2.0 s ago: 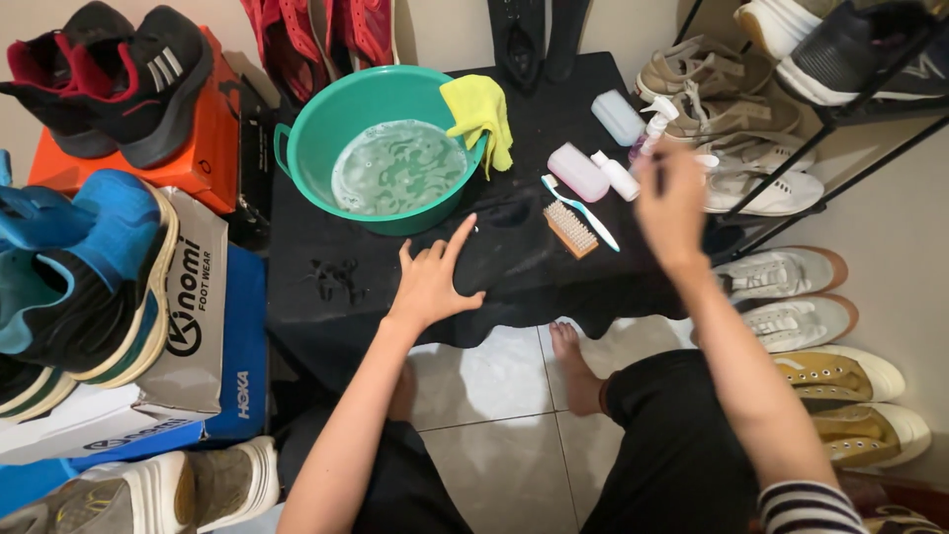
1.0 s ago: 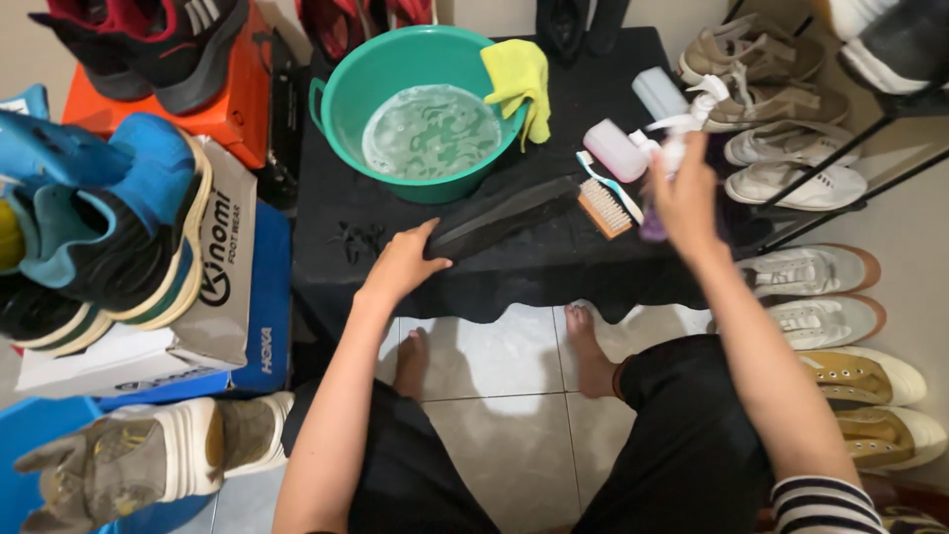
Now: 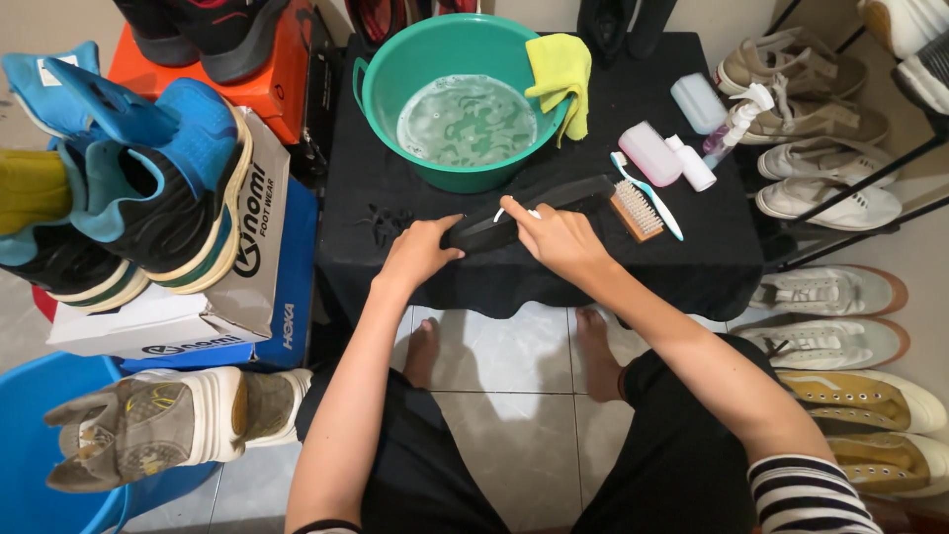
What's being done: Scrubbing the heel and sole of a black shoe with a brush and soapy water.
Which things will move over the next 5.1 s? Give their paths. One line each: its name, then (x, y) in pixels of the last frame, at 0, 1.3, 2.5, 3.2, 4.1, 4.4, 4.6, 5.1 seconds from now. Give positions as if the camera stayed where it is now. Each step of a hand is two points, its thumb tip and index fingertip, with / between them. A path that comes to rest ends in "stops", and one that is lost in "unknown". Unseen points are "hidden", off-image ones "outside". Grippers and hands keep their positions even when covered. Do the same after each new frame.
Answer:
black shoe: (501, 224) (522, 214) (533, 210) (533, 208) (533, 219) (511, 231) (512, 230) (529, 218)
purple spray bottle: (526, 217) (598, 179) (743, 180) (743, 188) stops
wooden scrub brush: (636, 211) (636, 211) (636, 211) (639, 200) (500, 88) (475, 136) (468, 113) (501, 66)
right hand: (525, 222)/(504, 196) (602, 191)/(590, 162) (744, 148)/(758, 148) (634, 220)/(662, 196) (497, 93)/(493, 48) (470, 149)/(482, 133) (469, 126)/(474, 107) (503, 101)/(500, 49)

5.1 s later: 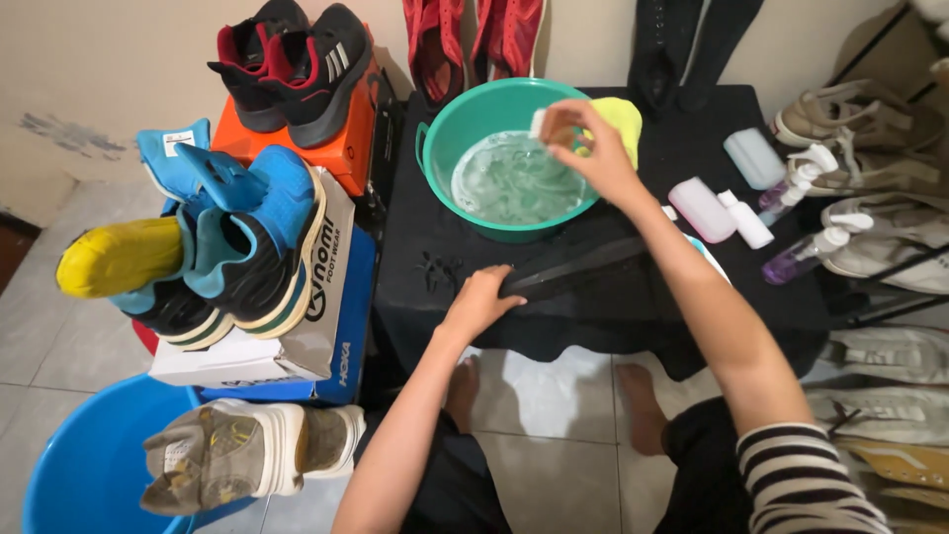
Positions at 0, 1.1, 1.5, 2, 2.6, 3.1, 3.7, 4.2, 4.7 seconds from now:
black shoe: (575, 266) (582, 277) (575, 272) (567, 277) (551, 286) (553, 284) (541, 295) (552, 284) (575, 272)
wooden scrub brush: (555, 128) (559, 168) (635, 221) (606, 248) (581, 263) (590, 264) (576, 281) (594, 264) (625, 235)
left hand: (517, 304)/(511, 272) (548, 309)/(540, 274) (550, 302)/(540, 268) (558, 302)/(547, 271) (566, 306)/(552, 276) (567, 304)/(552, 276) (559, 306)/(551, 275) (564, 303)/(550, 274) (570, 303)/(552, 274)
right hand: (554, 157)/(554, 111) (559, 191)/(553, 147) (629, 242)/(633, 199) (594, 262)/(603, 230) (563, 280)/(576, 251) (574, 277)/(586, 248) (553, 301)/(557, 270) (572, 282)/(576, 253) (610, 249)/(613, 223)

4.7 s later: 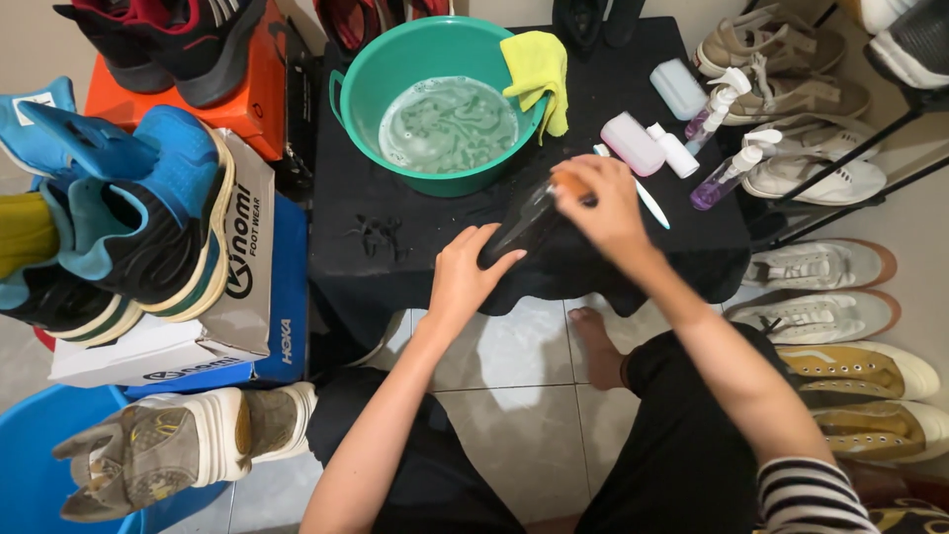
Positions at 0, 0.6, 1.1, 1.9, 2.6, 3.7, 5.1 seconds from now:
black shoe: (523, 223) (521, 225) (524, 227) (517, 237) (507, 249) (526, 224) (505, 247)
wooden scrub brush: (571, 182) (569, 180) (575, 174) (555, 208) (547, 225) (583, 178) (536, 243)
left hand: (521, 255)/(501, 228) (522, 259)/(503, 230) (523, 264)/(505, 233) (523, 266)/(506, 239) (519, 267)/(507, 238) (509, 264)/(497, 231) (499, 270)/(495, 238)
right hand: (556, 197)/(557, 170) (557, 191)/(557, 165) (562, 182)/(564, 162) (542, 214)/(537, 186) (528, 244)/(520, 214) (569, 194)/(580, 168) (513, 271)/(509, 230)

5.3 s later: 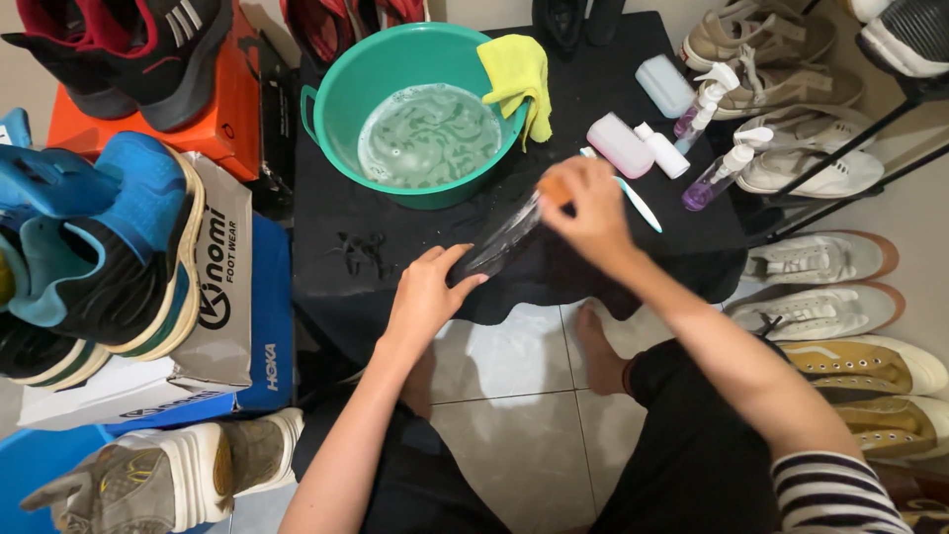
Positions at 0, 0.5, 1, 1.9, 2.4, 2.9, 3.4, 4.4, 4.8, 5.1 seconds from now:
black shoe: (504, 237) (493, 239) (500, 243) (509, 232) (488, 255) (522, 239) (511, 250) (495, 265) (506, 245) (520, 229)
wooden scrub brush: (556, 188) (527, 239) (541, 221) (577, 178) (522, 232) (568, 188) (551, 210) (536, 233) (544, 209) (578, 179)
left hand: (480, 278)/(473, 248) (483, 276)/(473, 250) (488, 275)/(477, 251) (488, 275)/(475, 250) (498, 278)/(485, 251) (520, 278)/(500, 251) (527, 274)/(506, 247) (516, 269)/(501, 249) (521, 268)/(500, 240) (510, 272)/(491, 239)
right hand: (541, 205)/(548, 174) (513, 254)/(511, 216) (526, 235)/(526, 205) (554, 189)/(581, 163) (498, 254)/(514, 208) (547, 203)/(564, 170) (530, 228)/(543, 191) (505, 254)/(507, 218) (526, 221)/(528, 190) (559, 184)/(566, 167)

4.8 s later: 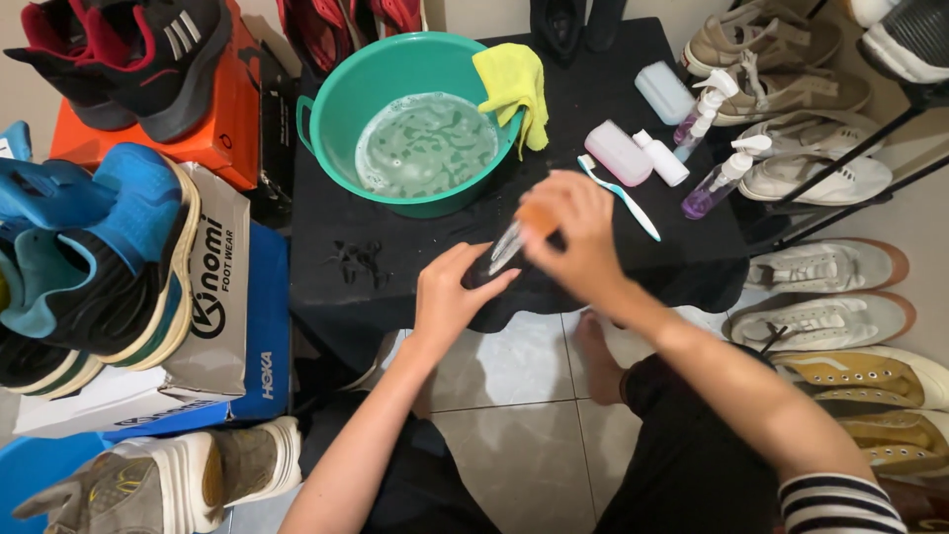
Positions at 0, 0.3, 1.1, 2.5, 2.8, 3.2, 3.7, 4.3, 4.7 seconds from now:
black shoe: (501, 252) (515, 237) (478, 258) (489, 245) (496, 246) (570, 204) (545, 209) (540, 208) (547, 191)
wooden scrub brush: (538, 217) (574, 186) (520, 231) (654, 154) (653, 155) (686, 140) (603, 198) (599, 207) (625, 192)
left hand: (516, 276)/(495, 248) (505, 279)/(486, 247) (457, 294)/(450, 262) (550, 236)/(542, 186) (553, 232)/(543, 188) (576, 230)/(552, 181) (564, 240)/(542, 199) (558, 243)/(546, 203) (564, 229)/(529, 197)
right hand: (521, 229)/(522, 198) (556, 191)/(564, 174) (504, 246)/(513, 216) (642, 138)/(645, 133) (636, 141)/(639, 136) (679, 125)/(674, 113) (561, 216)/(574, 175) (553, 232)/(561, 193) (616, 219)/(623, 143)

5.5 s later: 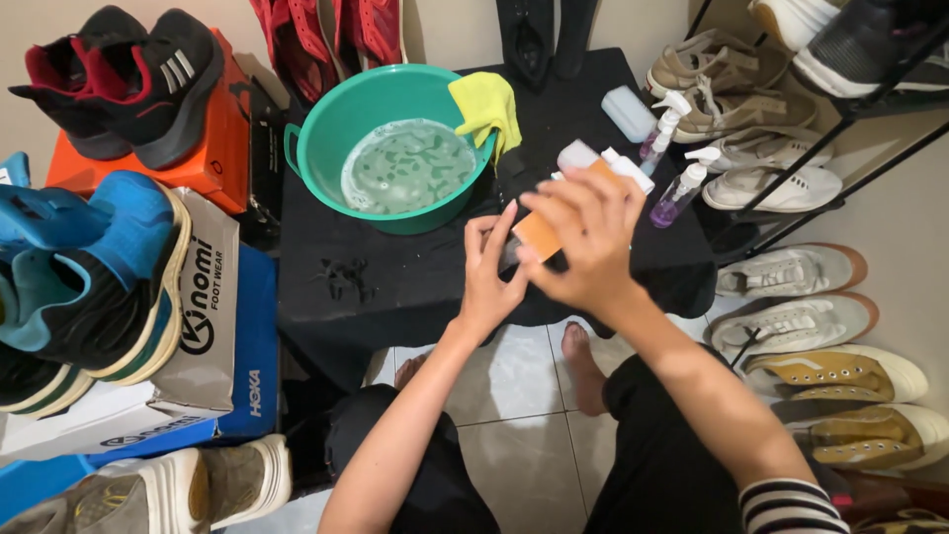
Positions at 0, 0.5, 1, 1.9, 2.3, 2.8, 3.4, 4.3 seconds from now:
black shoe: (509, 223) (525, 215) (514, 209) (487, 230) (457, 248) (467, 255) (462, 255) (476, 254)
wooden scrub brush: (552, 223) (581, 190) (565, 192) (538, 209) (479, 260) (498, 230) (493, 255) (514, 223)
left hand: (534, 251)/(514, 203) (534, 247)/(504, 197) (522, 251)/(486, 198) (516, 261)/(473, 225) (499, 275)/(459, 236) (498, 275)/(447, 234) (500, 285)/(464, 239) (501, 271)/(450, 236)
right hand: (510, 249)/(521, 192) (575, 197)/(561, 166) (570, 182)/(549, 171) (536, 200)/(525, 179) (459, 273)/(462, 233) (486, 235)/(484, 218) (454, 283)/(457, 251) (504, 227)/(502, 213)

